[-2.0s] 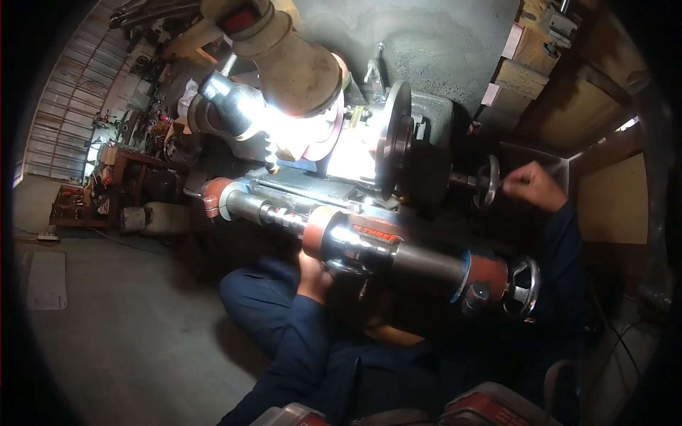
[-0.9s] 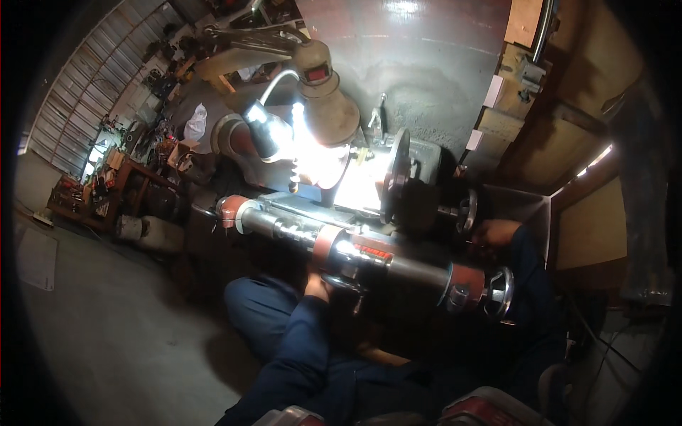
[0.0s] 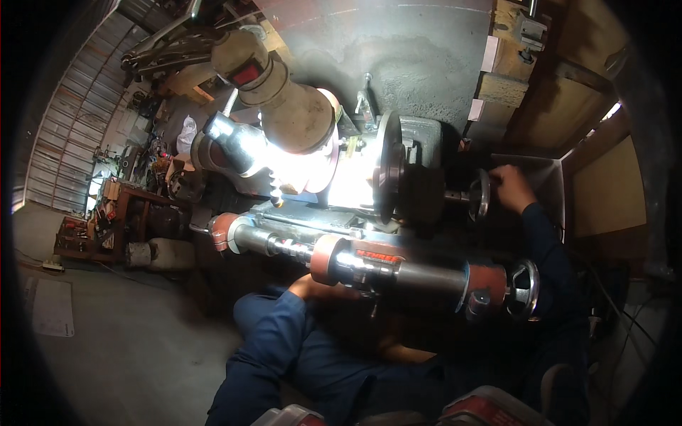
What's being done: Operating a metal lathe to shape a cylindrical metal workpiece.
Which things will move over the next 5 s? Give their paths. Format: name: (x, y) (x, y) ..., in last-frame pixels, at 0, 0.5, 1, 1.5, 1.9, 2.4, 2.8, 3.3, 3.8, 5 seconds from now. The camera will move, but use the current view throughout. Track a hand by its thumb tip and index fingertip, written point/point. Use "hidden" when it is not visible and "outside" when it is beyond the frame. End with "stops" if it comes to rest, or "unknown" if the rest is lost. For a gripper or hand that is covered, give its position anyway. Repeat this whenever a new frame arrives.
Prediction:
left hand: (356, 296)/(359, 280) (375, 297)/(371, 274) (358, 299)/(360, 276) (363, 304)/(370, 282) (356, 299)/(360, 272) (370, 301)/(375, 268) (370, 301)/(378, 280) (355, 299)/(358, 282) (367, 301)/(371, 287) (364, 297)/(363, 283)
right hand: (489, 187)/(488, 182) (482, 219)/(474, 210) (496, 199)/(494, 198) (484, 214)/(478, 209) (495, 230)/(494, 222) (491, 184)/(488, 181) (482, 215)/(480, 210) (496, 227)/(497, 224) (494, 182)/(490, 177) (496, 179)/(494, 177)

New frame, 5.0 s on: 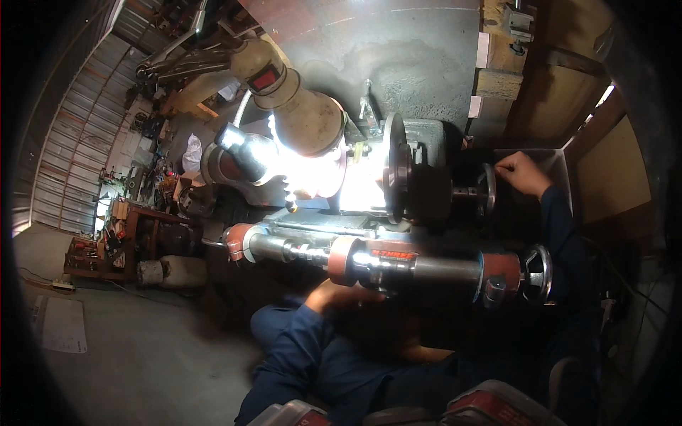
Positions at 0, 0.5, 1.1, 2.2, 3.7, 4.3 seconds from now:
left hand: (380, 298)/(378, 285) (390, 294)/(386, 278) (375, 295)/(366, 283) (359, 293)/(364, 286) (366, 290)/(368, 285) (377, 296)/(375, 284)
right hand: (499, 172)/(496, 170) (488, 202)/(485, 196) (500, 207)/(499, 206) (495, 202)/(496, 201) (496, 218)/(497, 217) (491, 184)/(488, 183)

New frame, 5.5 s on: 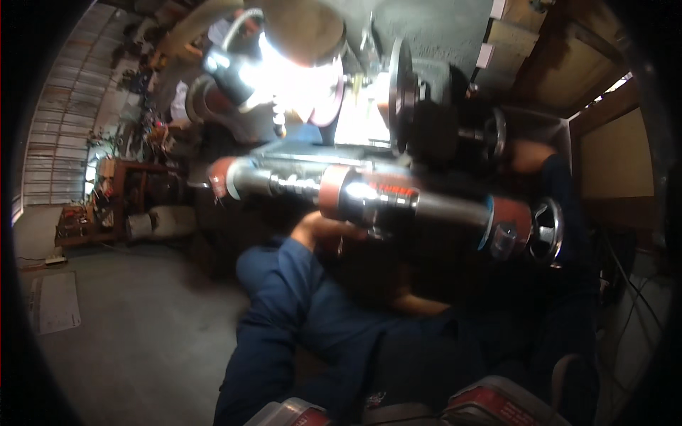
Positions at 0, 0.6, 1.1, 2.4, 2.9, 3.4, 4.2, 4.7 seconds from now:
small chrome handwheel with crank handle: (362, 231) (361, 236) (365, 233) (360, 233) (358, 233) (365, 230) (367, 220) (385, 216)
left hand: (367, 238)/(371, 216) (372, 238)/(374, 227) (376, 239)/(378, 223) (380, 239)/(379, 232) (382, 237)/(377, 233) (383, 249)/(364, 237) (375, 223)/(375, 225) (405, 245)/(408, 241)
right hand: (502, 163)/(505, 166) (513, 115)/(511, 115) (513, 113)/(513, 113) (509, 152)/(509, 149) (507, 142)/(503, 138) (510, 126)/(507, 119) (574, 192)/(576, 190) (565, 186)/(541, 195)

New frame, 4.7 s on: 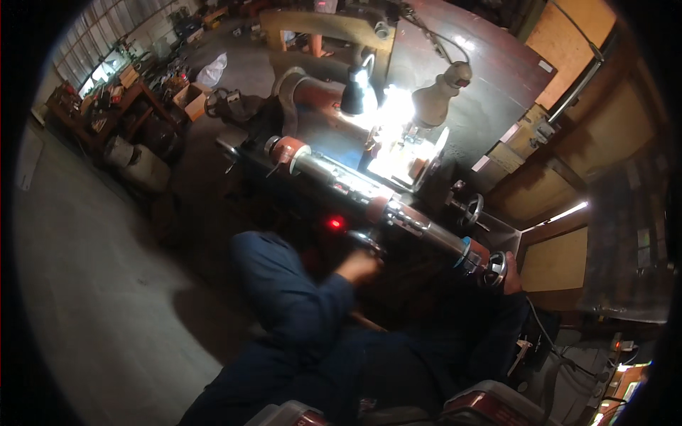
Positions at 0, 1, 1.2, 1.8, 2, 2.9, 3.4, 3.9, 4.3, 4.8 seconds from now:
large chrome spoked spindle handwheel: (493, 268) (504, 249) (503, 250) (507, 250) (506, 248) (506, 252) (514, 252) (514, 251) (514, 253) (506, 258)
steel shaft workpiece in red and chrome cradle: (375, 210) (387, 192) (390, 195) (426, 192) (418, 193) (393, 201) (411, 193) (419, 190) (403, 197) (379, 199)
left hand: (371, 274)/(373, 272) (311, 118)/(306, 123) (313, 119)/(305, 123) (268, 127)/(270, 134) (303, 177)/(301, 184) (285, 119)/(281, 108) (317, 120)/(317, 111) (323, 117)/(322, 110) (317, 118)/(319, 107) (306, 122)/(314, 110)
right hand: (509, 251)/(490, 256) (515, 238)/(516, 227) (513, 235)/(515, 218) (524, 230)/(512, 213) (525, 232)/(515, 215) (522, 229)/(507, 219) (524, 234)/(523, 212) (534, 229)/(527, 213) (517, 211)/(511, 205) (502, 227)/(499, 219)

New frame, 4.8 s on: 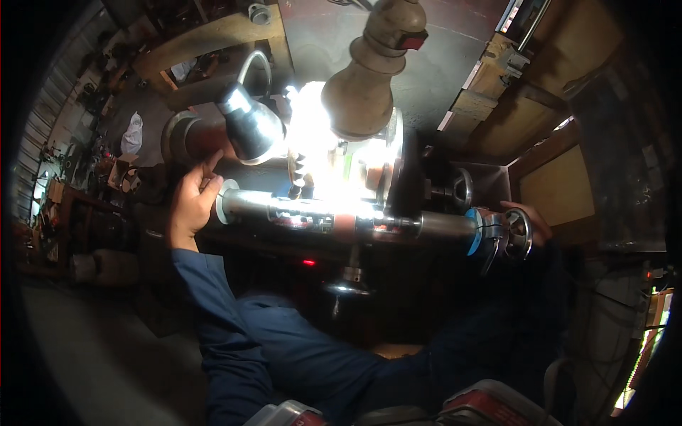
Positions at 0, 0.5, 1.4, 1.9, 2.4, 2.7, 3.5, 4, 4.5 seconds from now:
small chrome handwheel with crank handle: (347, 289) (347, 289) (347, 289) (347, 289) (346, 280) (345, 277) (320, 286) (355, 282) (359, 280)
large chrome spoked spindle handwheel: (517, 234) (520, 231) (520, 231) (516, 222) (514, 220) (512, 221) (476, 210) (522, 223) (515, 221)
left hand: (217, 180)/(221, 157) (218, 176)/(221, 156) (220, 170)/(222, 156) (200, 188)/(195, 188) (365, 290)/(368, 280) (318, 291)/(323, 289) (374, 282)/(376, 282) (373, 294)/(375, 290) (392, 298)/(398, 296)
right hand: (501, 201)/(493, 188) (468, 184)/(464, 183) (483, 168)/(475, 165) (524, 231)/(531, 212) (516, 226)/(528, 206) (507, 222)/(519, 200) (518, 218)/(528, 199) (529, 217)/(538, 197) (524, 218)/(533, 198)

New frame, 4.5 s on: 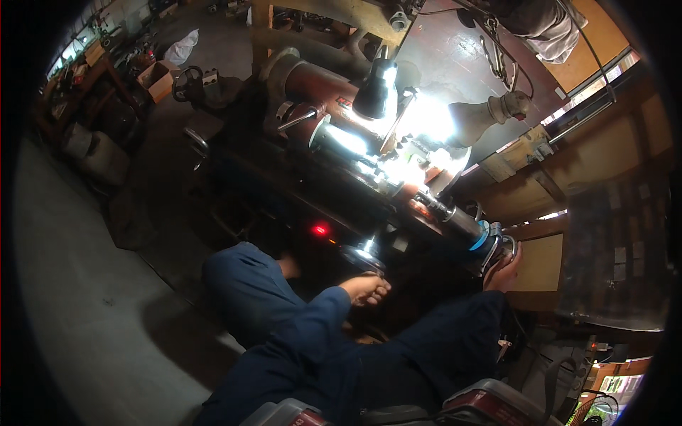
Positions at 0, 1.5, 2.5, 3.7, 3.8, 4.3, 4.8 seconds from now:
left hand: (383, 286)/(388, 286) (308, 161)/(307, 173) (296, 168)/(300, 174) (268, 253)/(238, 227) (275, 253)/(246, 229) (271, 229)/(254, 245) (268, 204)/(243, 203)
right hand: (511, 254)/(521, 243) (298, 181)/(292, 176) (296, 188)/(298, 191) (313, 314)/(319, 312) (314, 314)/(322, 311) (313, 321)/(323, 321) (325, 308)/(334, 309)

